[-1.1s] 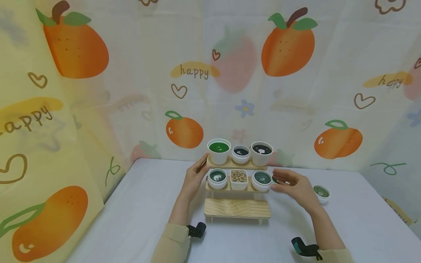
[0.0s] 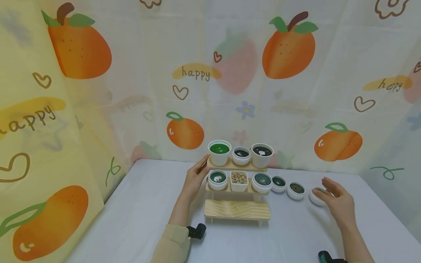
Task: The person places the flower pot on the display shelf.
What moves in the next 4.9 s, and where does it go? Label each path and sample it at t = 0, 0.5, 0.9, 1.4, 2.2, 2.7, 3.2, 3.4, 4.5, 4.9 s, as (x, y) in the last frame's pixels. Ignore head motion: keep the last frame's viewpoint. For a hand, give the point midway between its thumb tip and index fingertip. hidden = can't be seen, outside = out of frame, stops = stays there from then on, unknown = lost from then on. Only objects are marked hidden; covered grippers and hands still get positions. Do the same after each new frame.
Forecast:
round white pot with light green filling: (318, 196) (318, 196) (318, 196) (320, 196) (320, 196) (320, 196) (320, 191) (317, 188) (290, 180) (272, 184)
right hand: (313, 183) (320, 187) (319, 190) (318, 191) (318, 193) (319, 193) (317, 187) (313, 185) (287, 178) (270, 183)

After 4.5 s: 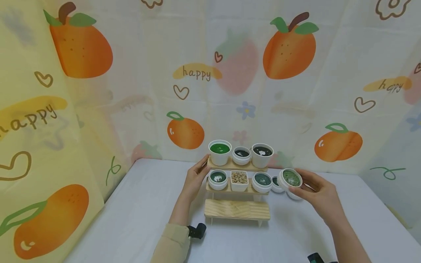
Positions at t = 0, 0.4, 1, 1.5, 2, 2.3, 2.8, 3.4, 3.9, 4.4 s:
round white pot with light green filling: (290, 180) (273, 183) (250, 193) (234, 202) (226, 205) (223, 206) stops
right hand: (287, 178) (270, 183) (247, 190) (232, 198) (223, 201) (219, 204) stops

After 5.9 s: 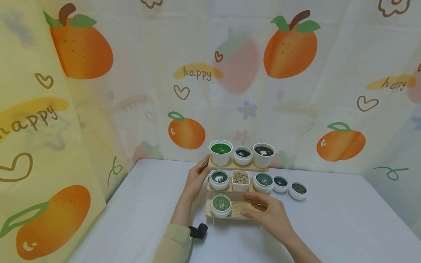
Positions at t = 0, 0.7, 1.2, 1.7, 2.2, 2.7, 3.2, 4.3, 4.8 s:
round white pot with green and brown filling: (298, 191) (298, 191) (298, 191) (298, 191) (298, 191) (298, 191) (298, 191) (299, 187) (300, 180)
right hand: (238, 202) (266, 183) (283, 175) (294, 175) (295, 180) (295, 185) (294, 188) (296, 185) (295, 178)

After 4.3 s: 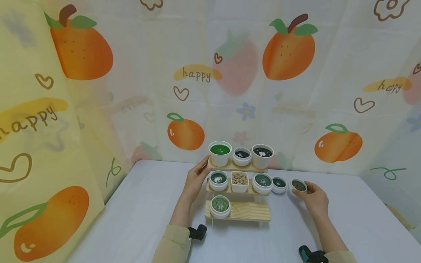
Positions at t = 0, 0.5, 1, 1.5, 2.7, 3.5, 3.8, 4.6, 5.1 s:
round white pot with green and brown filling: (298, 188) (299, 180) (292, 175) (282, 176) (253, 202) (245, 206) stops
right hand: (295, 186) (294, 179) (288, 172) (278, 174) (248, 199) (241, 203) stops

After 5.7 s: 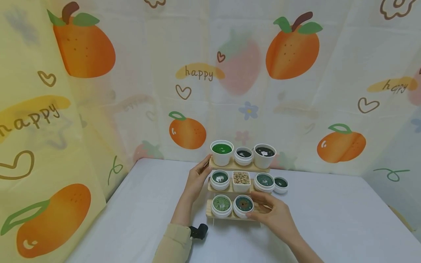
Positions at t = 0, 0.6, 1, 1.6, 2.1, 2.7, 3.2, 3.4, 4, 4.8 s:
round white pot with dark green filling: (281, 185) (281, 185) (281, 185) (281, 185) (281, 185) (281, 185) (281, 184) (281, 184) (281, 184) (287, 177)
right hand: (243, 202) (257, 192) (274, 178) (285, 170) (285, 174) (280, 180) (278, 182) (278, 183) (278, 183) (282, 176)

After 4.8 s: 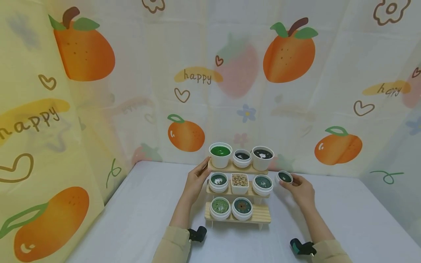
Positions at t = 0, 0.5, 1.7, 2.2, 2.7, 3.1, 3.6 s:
round white pot with dark green filling: (284, 178) (288, 172) (278, 197) (273, 203) (267, 210) stops
right hand: (281, 178) (284, 171) (275, 195) (269, 202) (263, 208) stops

